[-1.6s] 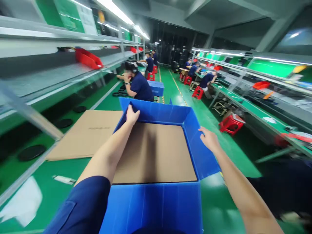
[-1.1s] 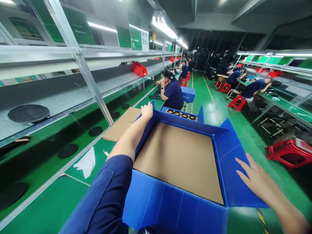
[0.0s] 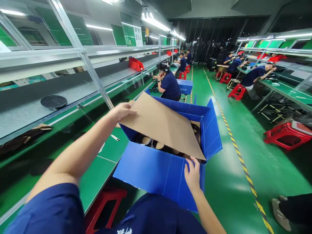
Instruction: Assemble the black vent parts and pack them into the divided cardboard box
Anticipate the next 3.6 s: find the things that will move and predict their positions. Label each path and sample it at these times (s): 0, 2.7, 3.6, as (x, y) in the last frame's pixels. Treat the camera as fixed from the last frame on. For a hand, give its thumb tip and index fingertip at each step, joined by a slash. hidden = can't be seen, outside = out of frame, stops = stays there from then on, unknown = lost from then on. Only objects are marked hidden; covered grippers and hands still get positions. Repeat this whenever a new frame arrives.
flat cardboard sheet: (163, 125) (136, 119) (136, 119)
left hand: (135, 112)/(133, 112) (55, 229)/(57, 229) (152, 145)/(152, 134)
right hand: (186, 166)/(185, 160) (92, 187)/(96, 182) (175, 146)/(180, 135)

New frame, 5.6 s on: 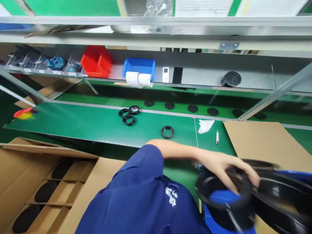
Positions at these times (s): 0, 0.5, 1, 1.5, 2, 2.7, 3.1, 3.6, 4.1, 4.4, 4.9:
bunch of black rings: (225, 195) (143, 131) (146, 125) stops
bunch of black rings: hidden (179, 119) (190, 133) stops
round black vent cover: (149, 103) (149, 103) (149, 103) (146, 104) (151, 107) (159, 121) (161, 121) (157, 120) (167, 132) (166, 123) (167, 123)
round black vent cover: (170, 105) (170, 105) (170, 105) (170, 105) (170, 105) (170, 105) (170, 105) (170, 105) (170, 105) (170, 105) (162, 104)
left hand: (240, 197)/(256, 193) (144, 134)/(147, 129) (148, 130)/(149, 124) (139, 137)/(140, 139) (143, 113)/(145, 116) (150, 113)/(160, 112) (150, 113)/(161, 112) (152, 114)/(161, 116) (150, 124)/(155, 129) (145, 130)/(149, 132) (145, 125)/(147, 125)

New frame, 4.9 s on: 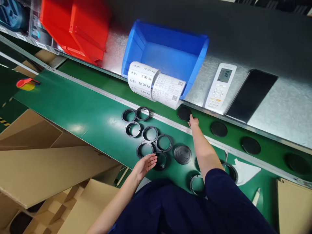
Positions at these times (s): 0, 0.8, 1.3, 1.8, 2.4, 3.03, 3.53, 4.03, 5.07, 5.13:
round black vent cover: (184, 113) (160, 167) (158, 179) (154, 183) (160, 165) (163, 167) stops
round black vent cover: (219, 129) (219, 129) (219, 129) (219, 129) (219, 129) (212, 126) (162, 154) (155, 178) (161, 145) (162, 144)
left hand: (152, 155)/(155, 155) (144, 155)/(161, 151) (138, 170)/(160, 171) (146, 173)/(161, 174) (135, 172)/(142, 173) (136, 163)/(138, 160) (146, 147)/(162, 146) (137, 168)/(156, 169) (133, 163)/(143, 159) (130, 164)/(140, 160)
right hand: (189, 115)/(189, 118) (171, 171)/(167, 161) (172, 179)/(161, 169) (149, 205)/(149, 175) (153, 175)/(156, 157) (216, 121)/(214, 127) (168, 162)/(172, 166) (161, 178)/(155, 168) (154, 156)/(160, 138) (156, 153)/(162, 135)

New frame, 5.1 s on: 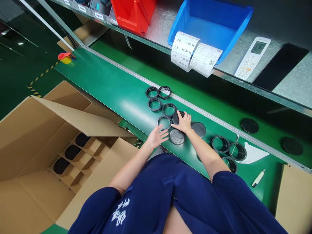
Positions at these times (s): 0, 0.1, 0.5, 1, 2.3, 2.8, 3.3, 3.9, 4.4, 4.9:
round black vent cover: (178, 118) (179, 118) (182, 116) (185, 117) stops
round black vent cover: (249, 125) (249, 125) (249, 125) hidden (176, 130) (174, 129) (168, 129) (170, 108) (171, 103) (171, 103)
round black vent cover: (292, 146) (292, 146) (292, 146) (292, 146) (292, 146) (292, 146) (292, 146) (292, 146) (292, 146) (255, 129)
left hand: (157, 124)/(163, 125) (154, 125)/(160, 126) (152, 128)/(157, 129) (166, 123)/(169, 121) (162, 119)/(181, 121) (160, 117)/(178, 117) (161, 120)/(172, 122) (152, 125)/(154, 125) (173, 119)/(170, 119) (180, 121)/(180, 118)
right hand: (171, 126)/(178, 112) (172, 124)/(179, 111) (176, 113)/(180, 105) unknown

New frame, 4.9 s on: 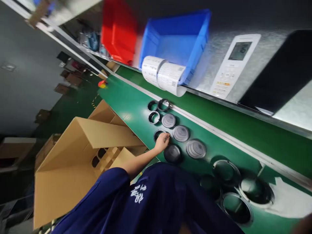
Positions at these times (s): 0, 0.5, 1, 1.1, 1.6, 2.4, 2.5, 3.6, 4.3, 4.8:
round black vent cover: (169, 121) (169, 121) (169, 121) (169, 121) (169, 121) (169, 121) (169, 121) (169, 121) (148, 142) (132, 159)
round black vent cover: (293, 152) (244, 130) (165, 134) (161, 140) (153, 149) (151, 152) (152, 151) (159, 137) (149, 149) (87, 188)
left hand: (170, 138)/(170, 136) (178, 124)/(177, 120) (142, 130)/(157, 132) (136, 135)/(153, 137) (125, 146)/(144, 146) (127, 146)/(144, 150) (130, 145)/(147, 148) (147, 141)/(149, 140) (150, 162)/(143, 146) (96, 184)/(80, 186)

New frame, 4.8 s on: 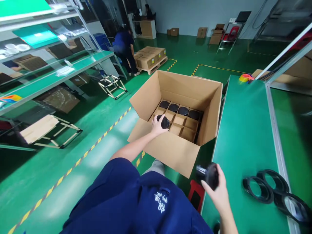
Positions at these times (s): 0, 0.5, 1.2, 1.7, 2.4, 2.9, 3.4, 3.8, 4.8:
round black vent cover: outside outside outside outside (207, 176) (186, 129) (189, 123) (190, 120) hidden
round black vent cover: outside outside outside outside outside (180, 118) (180, 119) (181, 117) hidden
round black vent cover: (211, 176) (169, 115) (168, 114) (170, 114) (170, 114) (170, 114) (170, 114) (170, 114) hidden
round black vent cover: (163, 122) (160, 109) (159, 111) (160, 111) (160, 111) (160, 111) (160, 111) (160, 111) hidden
left hand: (168, 130)/(164, 115) (163, 115)/(161, 106) (163, 114)/(161, 110) (181, 123)/(183, 118) outside (180, 127)/(183, 116) (182, 123)/(184, 117) (185, 120)/(185, 116) (242, 226)/(246, 220)
right hand: (204, 179)/(218, 164) (164, 116)/(172, 110) (165, 114)/(170, 111) (234, 185)/(238, 183) unknown

